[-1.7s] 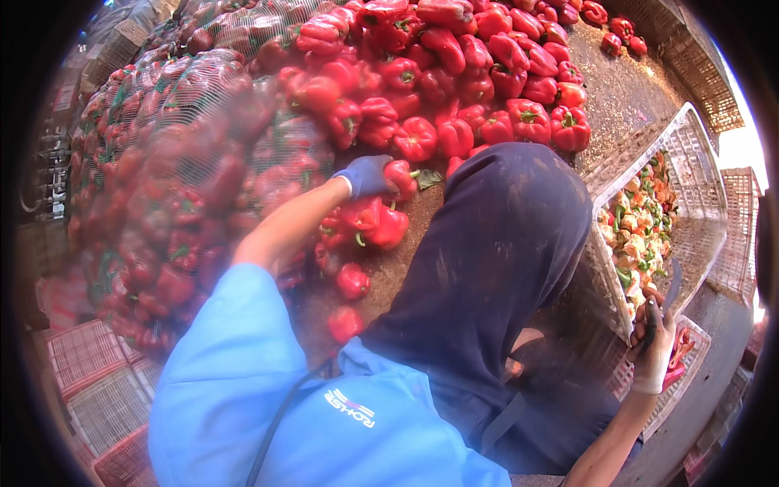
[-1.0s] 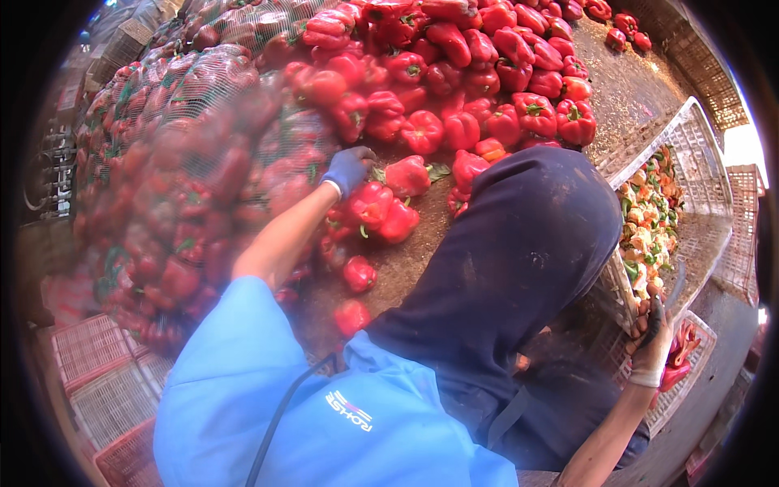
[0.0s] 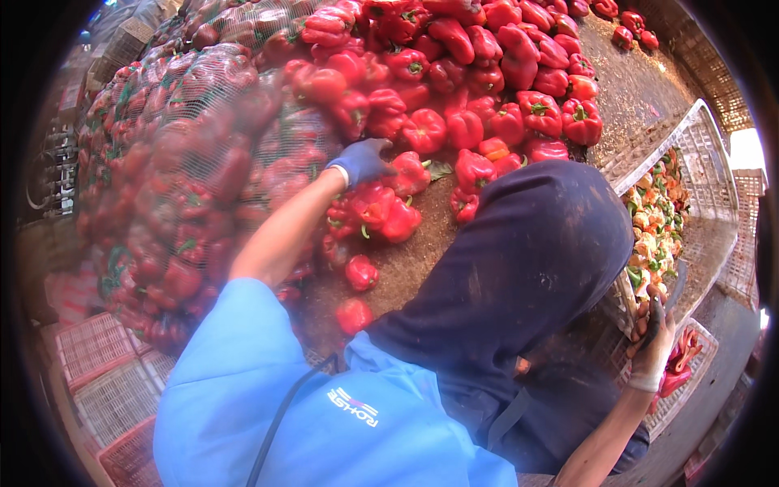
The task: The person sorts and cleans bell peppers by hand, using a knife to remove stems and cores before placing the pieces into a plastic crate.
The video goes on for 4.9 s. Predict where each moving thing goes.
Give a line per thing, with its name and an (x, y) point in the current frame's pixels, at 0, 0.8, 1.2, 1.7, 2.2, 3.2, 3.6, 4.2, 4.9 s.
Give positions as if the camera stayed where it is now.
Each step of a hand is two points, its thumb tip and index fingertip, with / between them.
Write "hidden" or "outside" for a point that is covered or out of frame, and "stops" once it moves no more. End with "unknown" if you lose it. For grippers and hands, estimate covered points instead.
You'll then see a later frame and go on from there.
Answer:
curved knife: (678, 284) (675, 288) (676, 275) (706, 292) (675, 274) (711, 296) (724, 317) (718, 379) (697, 286)
red bell pepper: (407, 174) (414, 174) (388, 44) (692, 256) (687, 269) (668, 293) (674, 320) (695, 319) (676, 300)
left hand: (393, 172)/(387, 142) (421, 183)/(414, 155) (373, 31)/(388, 26) (686, 262)/(698, 202) (675, 279)/(698, 241) (673, 290)/(676, 245) (678, 325)/(695, 281) (689, 330)/(719, 272) (660, 300)/(705, 291)
right hand: (657, 299)/(653, 288) (655, 304)/(651, 291) (659, 279)/(659, 261) (680, 301)/(710, 279) (652, 290)/(684, 266) (670, 305)/(695, 267) (704, 327)/(698, 284) (710, 362)/(708, 365) (687, 297)/(671, 279)

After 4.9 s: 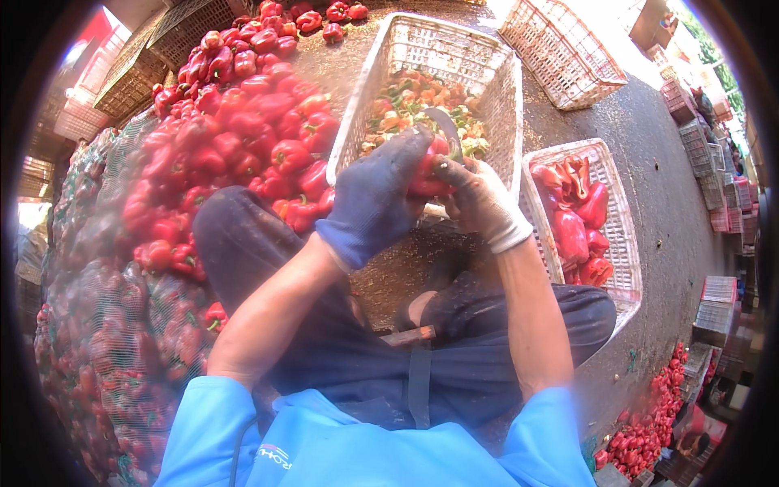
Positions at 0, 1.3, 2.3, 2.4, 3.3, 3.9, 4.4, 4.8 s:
curved knife: (450, 134) (469, 152) (464, 137) (465, 138) (494, 129) (486, 144) (489, 134) (494, 136)
red bell pepper: (428, 168) (422, 174) (427, 181) (428, 181) (409, 165) (469, 86) (585, 195) (585, 195)
left hand: (429, 183)/(438, 130) (420, 171)/(414, 135) (432, 174)/(420, 139) (432, 174)/(422, 139) (421, 160)/(425, 138) (481, 70)/(490, 74) (457, 136)/(453, 153) (435, 137)/(451, 156)
right hand: (436, 154)/(430, 159) (424, 178)/(434, 162) (443, 171)/(432, 172) (442, 173)/(433, 174) (463, 175)/(462, 169) (470, 150)/(465, 161) (450, 153)/(462, 139) (451, 167)/(446, 152)

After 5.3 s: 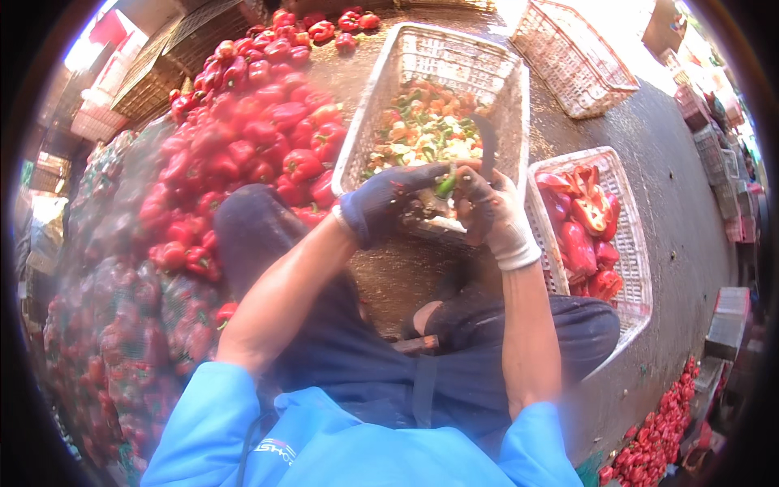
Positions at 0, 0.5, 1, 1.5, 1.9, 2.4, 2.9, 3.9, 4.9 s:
curved knife: (488, 146) (513, 147) (503, 142) (493, 137) (486, 133) (475, 166) (435, 142) (449, 166) (503, 147)
red bell pepper: hidden hidden (236, 245) (236, 245) (248, 231) (211, 205) (369, 183) (405, 152) (416, 178)
left hand: (438, 172)/(453, 171) (457, 192)/(456, 187) (424, 130)/(402, 94) (252, 251)/(244, 218) (268, 245)/(258, 216) (237, 213)/(217, 190) (380, 213)/(423, 113) (422, 173)/(382, 118) (418, 176)/(416, 148)
right hand: (460, 173)/(452, 169) (482, 174)/(473, 167) (616, 200)/(624, 194) (543, 173)/(532, 154) (474, 165)/(468, 158) (452, 182)/(449, 181) (421, 160)/(409, 156) (441, 188)/(450, 142) (463, 174)/(463, 166)

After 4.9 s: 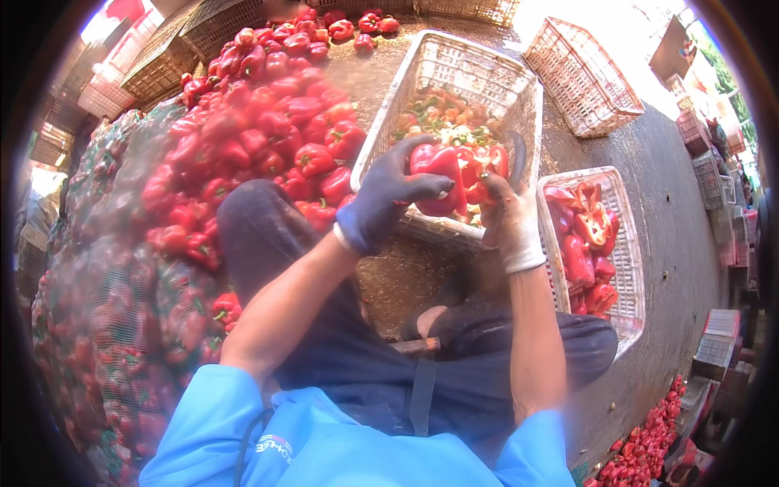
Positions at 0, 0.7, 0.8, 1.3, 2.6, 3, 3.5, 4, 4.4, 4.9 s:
curved knife: (519, 158) (557, 158) (536, 155) (505, 159) (577, 147) (678, 267) (533, 165) (494, 163) (523, 148) (475, 172)
red bell pepper: (443, 178) (427, 174) (429, 178) (453, 214) (421, 151) (436, 166) (467, 190) (465, 195) (440, 177) (442, 185)
left hand: (443, 177)/(438, 151) (418, 196)/(420, 159) (424, 197)/(428, 156) (451, 249)/(465, 175) (379, 144)/(404, 132) (419, 178)/(433, 152) (459, 227)/(457, 148) (462, 223)/(463, 163) (439, 164)/(451, 155) (473, 186)/(469, 168)
right hand: (480, 180)/(479, 173) (523, 167)/(518, 166) (513, 171)/(506, 171) (486, 176)/(481, 186) (528, 186)/(527, 167) (663, 276)/(659, 278) (522, 189)/(509, 196) (467, 193)/(463, 190) (475, 167)/(481, 157) (465, 196)/(467, 160)

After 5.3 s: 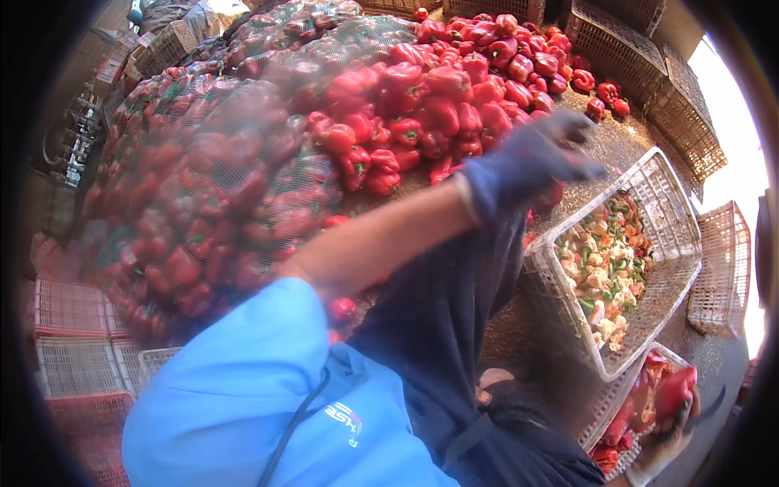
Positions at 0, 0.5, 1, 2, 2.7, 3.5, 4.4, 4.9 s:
curved knife: (708, 408) (662, 465) (670, 375) (645, 279) (591, 285) (646, 315) (651, 328) (674, 374)
orange-red bell pepper: (337, 138) (327, 131) (318, 135) (651, 274) (620, 255) (624, 288) (613, 338) (619, 324)
left hand: (580, 179)/(581, 151) (336, 142)/(345, 128) (333, 148)/(328, 131) (636, 253)/(625, 215) (606, 224)/(601, 230) (617, 276)/(608, 255) (614, 331)/(624, 330) (615, 319)/(618, 315)
right hand: (686, 404)/(688, 390) (652, 458)/(641, 462) (652, 385)/(650, 377) (622, 290)/(644, 263) (578, 302)/(597, 280) (611, 321)/(627, 302) (609, 331)/(623, 311) (644, 376)/(643, 362)

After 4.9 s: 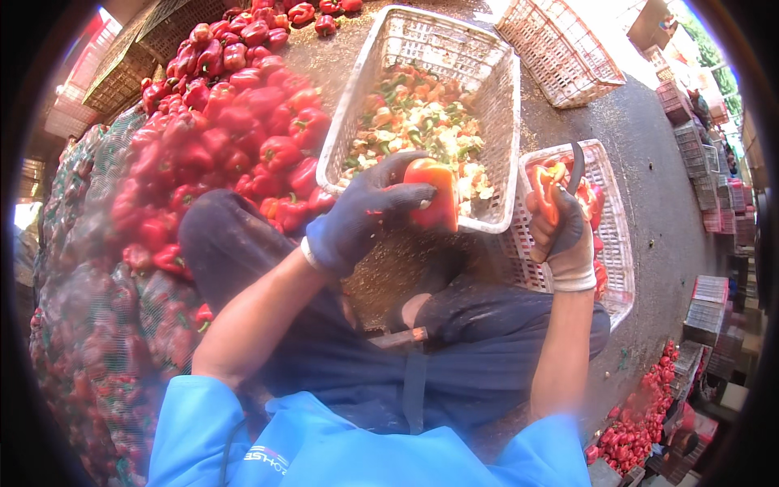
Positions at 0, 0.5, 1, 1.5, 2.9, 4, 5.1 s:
curved knife: (577, 167) (503, 198) (574, 98) (474, 155) (449, 172) (487, 163) (463, 185)
orange-red bell pepper: (430, 195) (407, 176) (416, 172) (434, 185) (424, 190) (416, 188) (405, 229)
left hand: (429, 190)/(444, 177) (405, 170)/(412, 165) (422, 188)/(397, 152) (425, 207)/(422, 148) (416, 178)/(414, 158) (416, 158)/(407, 160) (443, 197)/(455, 202)
right hand: (543, 196)/(533, 184) (500, 207)/(486, 205) (559, 105)/(542, 109) (451, 193)/(454, 178) (416, 208)/(414, 194) (463, 199)/(447, 195) (425, 226)/(432, 178)

